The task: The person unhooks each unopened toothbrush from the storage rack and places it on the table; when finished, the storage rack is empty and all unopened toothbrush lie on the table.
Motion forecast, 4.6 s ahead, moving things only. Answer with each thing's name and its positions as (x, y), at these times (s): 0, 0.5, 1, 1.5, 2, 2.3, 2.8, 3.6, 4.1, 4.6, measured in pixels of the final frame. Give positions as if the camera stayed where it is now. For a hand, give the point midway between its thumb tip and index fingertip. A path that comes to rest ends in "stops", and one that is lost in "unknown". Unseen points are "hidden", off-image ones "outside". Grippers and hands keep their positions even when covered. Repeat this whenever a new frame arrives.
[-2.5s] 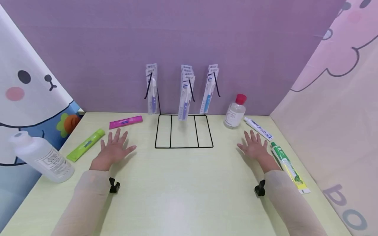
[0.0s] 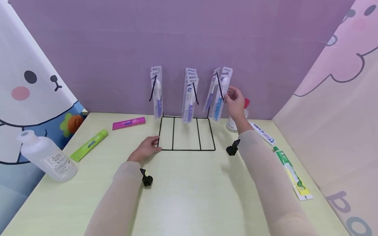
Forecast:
packaged blue toothbrush: (221, 94) (235, 125) (226, 151) (228, 155) stops
packaged purple toothbrush: (211, 90) (211, 90) (211, 90) (211, 90) (211, 90) (211, 90) (212, 90) (216, 90) (231, 98) (240, 142)
right hand: (226, 92) (240, 117) (228, 141) (229, 147) (230, 144) (223, 116) (217, 88) (220, 85) (236, 92) (240, 130)

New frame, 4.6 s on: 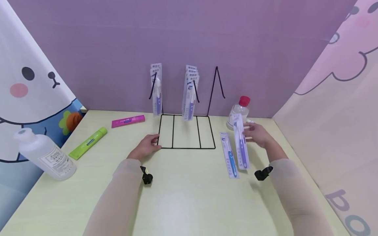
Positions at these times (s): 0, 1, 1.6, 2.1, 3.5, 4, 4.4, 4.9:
packaged purple toothbrush: (241, 142) (239, 155) stops
packaged purple toothbrush: (191, 98) (191, 98) (191, 98) (190, 100) (212, 173) (214, 182) stops
right hand: (241, 129) (231, 132) (199, 101) (194, 94) (212, 156) (214, 166) (212, 150) (198, 102)

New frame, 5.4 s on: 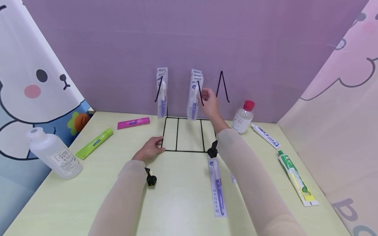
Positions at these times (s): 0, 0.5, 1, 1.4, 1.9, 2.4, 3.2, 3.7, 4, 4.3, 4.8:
packaged purple toothbrush: (195, 99) (201, 99) (203, 132) (201, 159) (202, 181) (201, 184) stops
packaged purple toothbrush: hidden (194, 96) (194, 96) (194, 96) (194, 96) (194, 96) (194, 96) (194, 96) (196, 96) (200, 98) (193, 133)
right hand: (198, 93) (205, 92) (208, 118) (204, 142) (203, 163) (205, 165) (198, 106) (198, 90) (198, 88) (203, 90) (197, 119)

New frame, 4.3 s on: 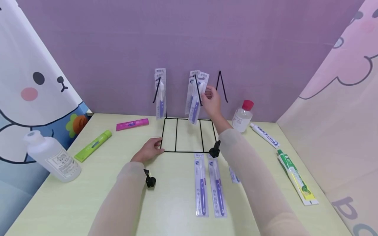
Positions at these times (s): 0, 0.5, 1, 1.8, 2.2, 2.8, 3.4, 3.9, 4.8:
packaged purple toothbrush: (198, 98) (192, 133) (188, 173) (187, 184) stops
packaged purple toothbrush: (191, 92) (191, 92) (191, 92) (191, 92) (191, 92) (192, 93) (192, 95) (197, 103) (173, 180)
right hand: (202, 91) (196, 119) (190, 155) (192, 163) (193, 123) (195, 90) (195, 89) (200, 96) (175, 163)

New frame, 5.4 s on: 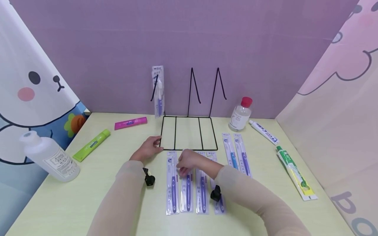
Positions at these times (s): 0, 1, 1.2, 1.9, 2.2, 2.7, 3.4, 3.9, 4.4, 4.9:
packaged purple toothbrush: (158, 94) (158, 94) (158, 94) (158, 94) (158, 94) (158, 94) (161, 94) (161, 114) (147, 142) (145, 152)
left hand: (160, 142) (161, 143) (161, 143) (160, 141) (155, 123) (150, 97) (156, 93) (158, 108) (144, 132) (142, 144)
right hand: (176, 165) (211, 141) stops

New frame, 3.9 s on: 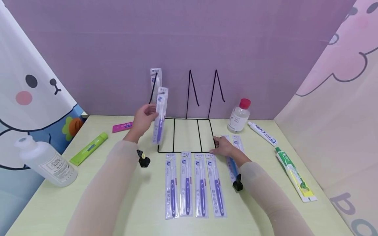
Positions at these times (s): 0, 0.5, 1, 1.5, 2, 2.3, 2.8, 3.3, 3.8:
packaged purple toothbrush: (160, 116) (145, 144) (144, 155) (144, 162) stops
packaged purple toothbrush: (155, 87) (155, 87) (155, 87) (155, 87) (155, 87) (156, 93) (159, 94) (165, 99) (145, 125)
left hand: (156, 110) (142, 134) (141, 147) (145, 120) (150, 92) (153, 94) (155, 95) (161, 96) (143, 116)

